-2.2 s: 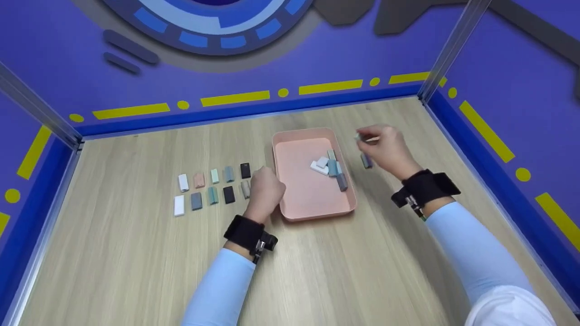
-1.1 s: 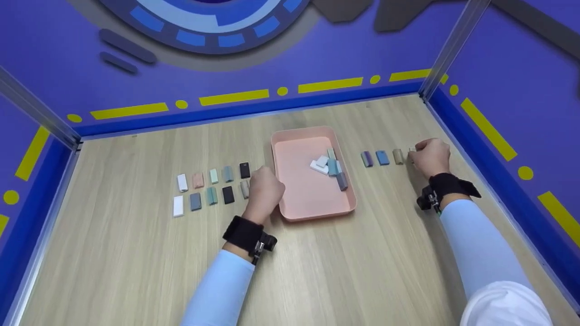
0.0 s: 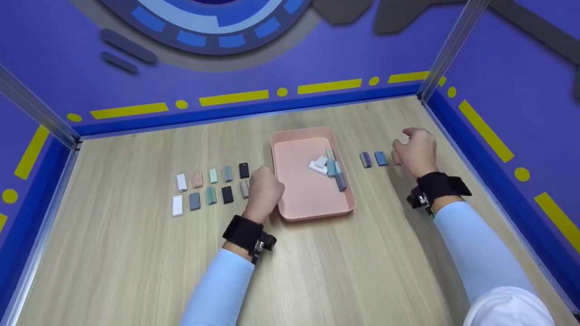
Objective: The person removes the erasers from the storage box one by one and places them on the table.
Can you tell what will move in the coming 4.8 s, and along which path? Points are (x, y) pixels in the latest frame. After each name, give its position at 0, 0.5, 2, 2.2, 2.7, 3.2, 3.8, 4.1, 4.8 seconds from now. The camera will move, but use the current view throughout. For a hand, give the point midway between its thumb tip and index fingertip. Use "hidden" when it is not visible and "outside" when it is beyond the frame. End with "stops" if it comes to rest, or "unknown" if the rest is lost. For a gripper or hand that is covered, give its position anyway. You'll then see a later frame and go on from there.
slate gray eraser: (341, 182) (341, 182) hidden hidden (316, 190) (314, 189) (325, 165) (362, 137) (424, 146)
right hand: (400, 139) (336, 162) (337, 185) (333, 190) (320, 196) (321, 195) (327, 172) (362, 142) (424, 149)

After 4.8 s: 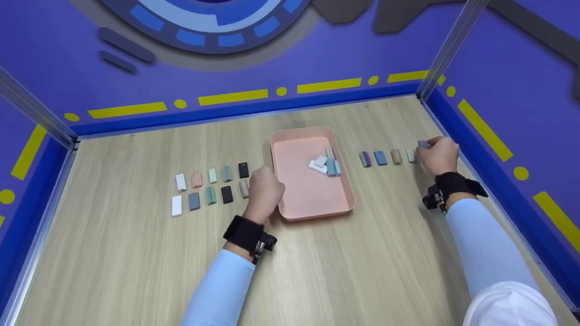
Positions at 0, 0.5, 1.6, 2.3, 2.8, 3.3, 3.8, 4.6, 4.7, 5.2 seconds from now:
teal eraser: (331, 168) (331, 168) (331, 168) hidden hidden (321, 172) (328, 163) (411, 143) (420, 147) (430, 167)
right hand: (424, 148) (425, 155) (345, 148) (331, 171) (333, 171) (326, 174) (329, 166) (409, 145) (419, 149) (432, 169)

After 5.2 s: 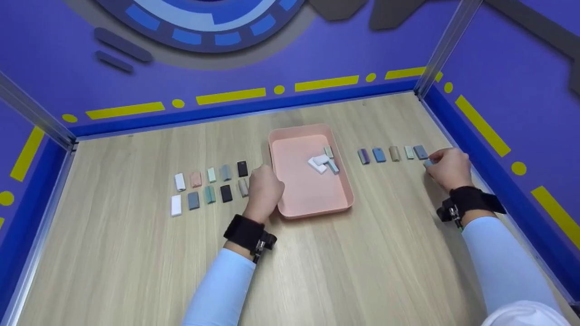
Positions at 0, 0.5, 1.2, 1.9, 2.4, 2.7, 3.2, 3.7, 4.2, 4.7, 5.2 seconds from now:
light blue eraser: (333, 166) (333, 166) (333, 166) hidden hidden hidden (324, 167) (353, 142) (399, 149) (410, 166) (413, 170)
right hand: (430, 166) (430, 165) (353, 148) (329, 169) (327, 169) (327, 169) (331, 168) (357, 145) (404, 153) (418, 168) (418, 171)

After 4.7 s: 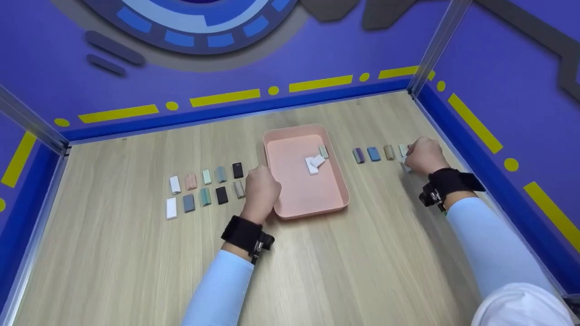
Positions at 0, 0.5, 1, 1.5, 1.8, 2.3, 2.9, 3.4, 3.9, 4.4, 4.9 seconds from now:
white eraser: (318, 160) (318, 160) (318, 160) (318, 160) (318, 160) (314, 163) (313, 164) (310, 163) (331, 140) (372, 131) (395, 152)
right hand: (413, 166) (413, 169) (413, 166) (341, 150) (318, 161) (318, 165) (320, 168) (315, 164) (333, 145) (373, 135) (394, 156)

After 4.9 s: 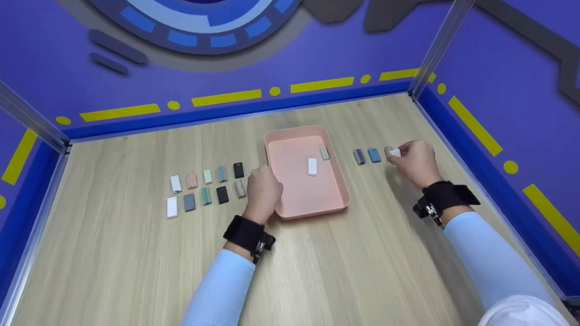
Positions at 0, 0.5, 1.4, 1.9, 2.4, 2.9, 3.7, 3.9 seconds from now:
white eraser: (395, 153) (397, 164) (394, 165) stops
right hand: (394, 157) (397, 170) (401, 172) (375, 153) (322, 152) (314, 167) (316, 170) (315, 173)

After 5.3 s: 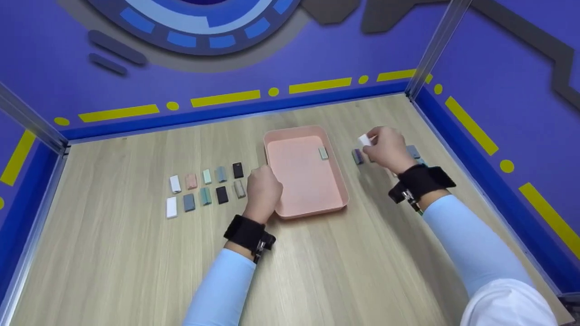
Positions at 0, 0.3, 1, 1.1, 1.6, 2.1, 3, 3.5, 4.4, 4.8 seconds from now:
white eraser: (365, 140) (377, 154) (378, 166) (378, 166) (378, 166) (379, 168) stops
right hand: (368, 146) (381, 159) (385, 171) (385, 170) (386, 173) (350, 154) (316, 156) (318, 157) (318, 159) (318, 163)

